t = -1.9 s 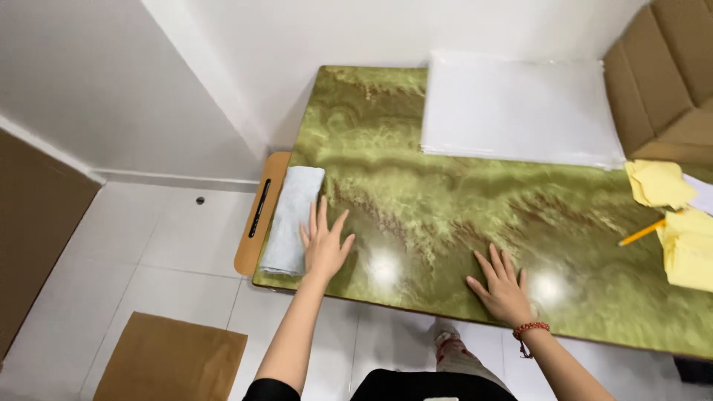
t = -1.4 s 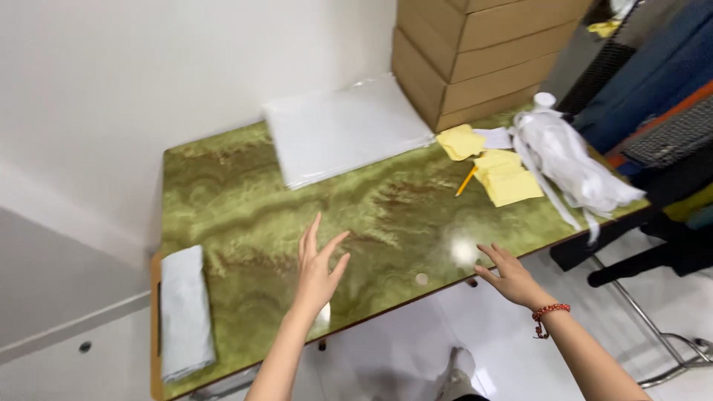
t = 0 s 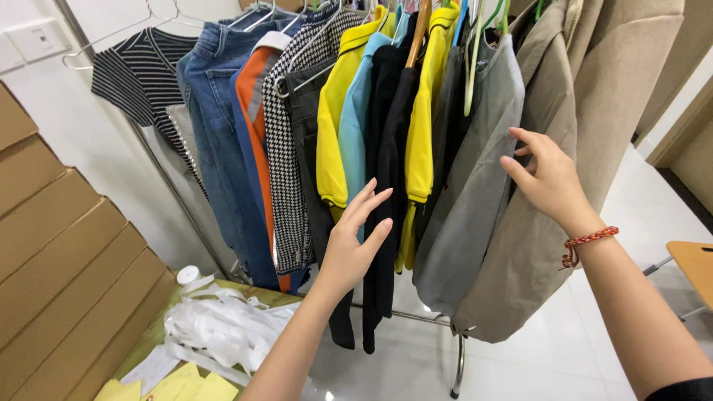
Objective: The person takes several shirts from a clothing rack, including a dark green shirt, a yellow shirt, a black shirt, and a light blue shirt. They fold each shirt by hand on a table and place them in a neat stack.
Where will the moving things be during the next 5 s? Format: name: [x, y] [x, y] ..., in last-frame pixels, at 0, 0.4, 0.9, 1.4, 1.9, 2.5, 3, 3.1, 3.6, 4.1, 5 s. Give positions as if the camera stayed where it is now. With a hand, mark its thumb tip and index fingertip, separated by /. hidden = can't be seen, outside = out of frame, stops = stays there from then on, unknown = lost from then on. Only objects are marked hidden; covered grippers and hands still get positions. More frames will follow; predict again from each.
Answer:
dark green printed T-shirt: [448, 123] [448, 123] [448, 123] [448, 147] [453, 162] [454, 180] [455, 195] [453, 200] [473, 224] [382, 400] outside
blue plastic hanger: [461, 20] [461, 20] [461, 20] [461, 20] [461, 27] [461, 4] [458, 20] [459, 26] [455, 60] [455, 60] hidden
left hand: [389, 222]/[390, 191] [406, 182]/[409, 154] [393, 141]/[393, 111] [423, 132]/[427, 109] [464, 82]/[446, 72] [468, 19]/[475, 8] [464, 37]/[469, 24] [468, 35]/[471, 25] [468, 129]/[473, 129] [366, 248]/[363, 251] outside
right hand: [506, 161]/[509, 131] [443, 90]/[450, 62] [429, 88]/[451, 45] [433, 104]/[448, 82] [453, 122]/[456, 106] [463, 132]/[460, 118] [482, 160]/[464, 154] [481, 167]/[461, 166] [491, 153]/[479, 151] [354, 218]/[357, 244] outside

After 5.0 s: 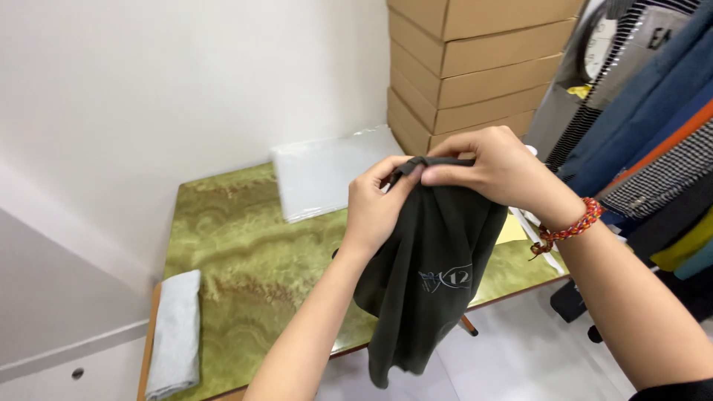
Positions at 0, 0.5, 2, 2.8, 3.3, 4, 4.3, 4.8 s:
dark green printed T-shirt: [429, 262] [427, 250] [428, 302] [441, 302] [474, 268] [532, 269] [524, 267] [416, 263]
left hand: [422, 168]/[423, 159] [385, 266]/[384, 244] [432, 240]/[431, 242] [443, 250]/[445, 235] [412, 252]/[420, 250] [456, 293]/[456, 291] [396, 275]/[399, 274] [290, 278]/[297, 276]
right hand: [427, 175]/[424, 162] [442, 117]/[437, 117] [438, 250]/[434, 247] [449, 219]/[461, 220] [479, 200]/[514, 190] [565, 182]/[612, 183] [589, 181]/[624, 187] [481, 160]/[499, 163]

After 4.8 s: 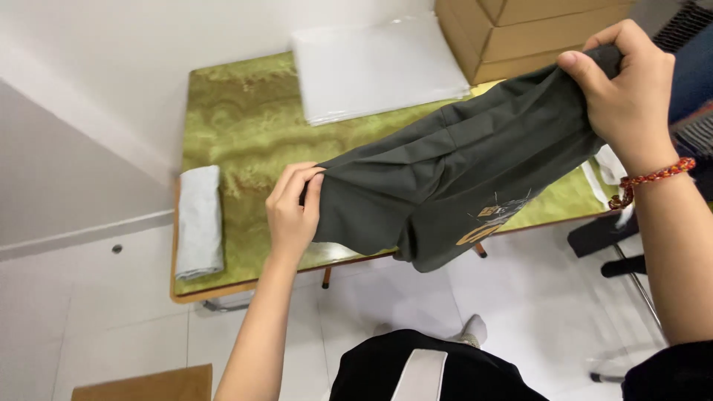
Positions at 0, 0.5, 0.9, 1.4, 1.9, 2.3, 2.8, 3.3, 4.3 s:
dark green printed T-shirt: [457, 173] [292, 234] [314, 186] [385, 87] [384, 100] [387, 112] [392, 111] [404, 99] [408, 138]
left hand: [315, 175]/[323, 174] [159, 270]/[161, 274] [174, 217]/[160, 201] [261, 86]/[255, 89] [305, 100]/[300, 101] [310, 105]/[304, 125] [318, 99]/[309, 106] [386, 106]/[381, 110] [366, 101]/[365, 88]
right hand: [564, 52]/[588, 57] [351, 102]/[361, 102] [374, 53]/[391, 45] outside [387, 30]/[394, 29] [389, 50]/[398, 52] [386, 51]/[396, 52] [388, 37]/[391, 38] [428, 99]/[426, 94]

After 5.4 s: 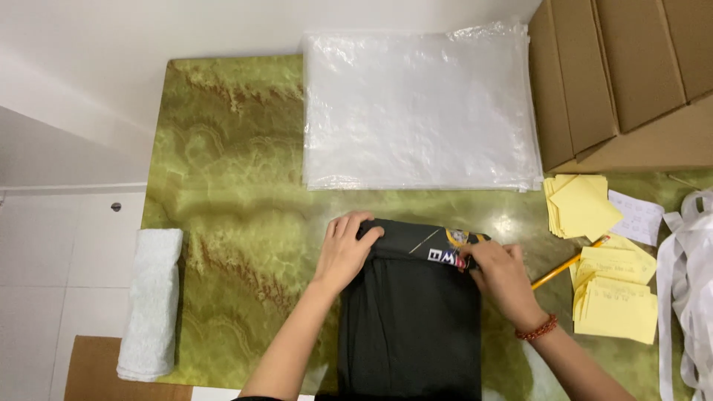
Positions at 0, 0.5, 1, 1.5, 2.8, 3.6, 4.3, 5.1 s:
dark green printed T-shirt: [412, 306] [406, 321] [398, 349] [392, 366] [378, 306] [198, 305] [184, 332] hidden
left hand: [367, 242]/[378, 234] [369, 263]/[380, 223] [349, 296]/[359, 273] [367, 315]/[355, 261] [367, 327]/[360, 309] [229, 322]/[222, 293] [360, 355]/[360, 316] outside
right hand: [472, 270]/[463, 259] [445, 282]/[446, 237] [462, 301]/[454, 280] [434, 319]/[436, 274] [437, 313]/[433, 288] [378, 308]/[389, 270] [467, 351]/[485, 320] unknown

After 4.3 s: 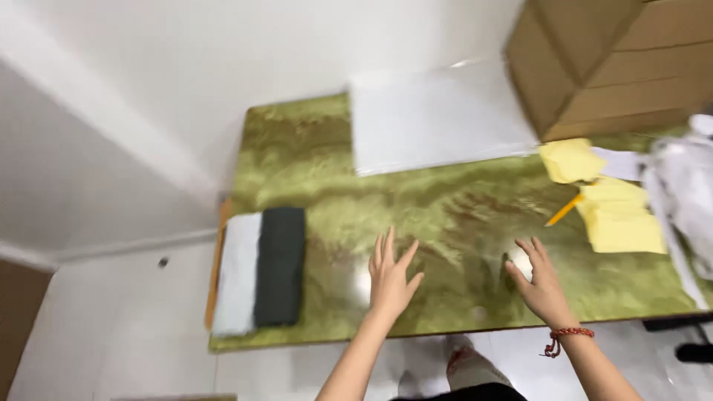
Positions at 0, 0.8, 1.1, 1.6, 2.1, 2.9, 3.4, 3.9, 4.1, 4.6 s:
left hand: [421, 276]/[416, 244] outside outside unknown

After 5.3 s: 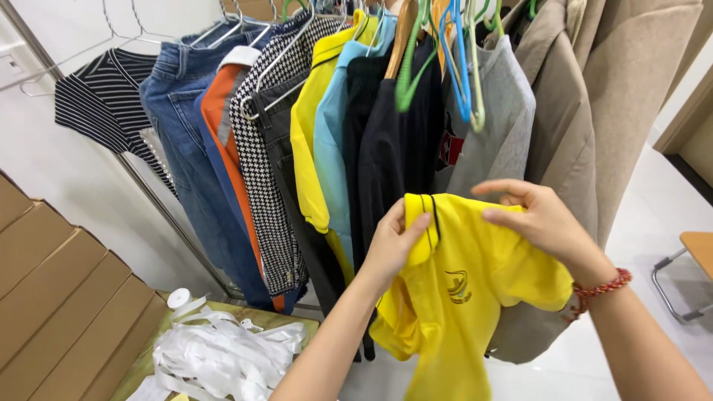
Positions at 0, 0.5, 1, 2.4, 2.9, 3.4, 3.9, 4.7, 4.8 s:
yellow polo shirt with black trim: [462, 278] [455, 310] outside outside outside outside outside outside outside
left hand: [431, 214]/[427, 198] [437, 298]/[417, 293] outside outside unknown
right hand: [481, 216]/[473, 186] [512, 239]/[491, 230] [420, 303]/[392, 295] outside outside outside outside outside outside

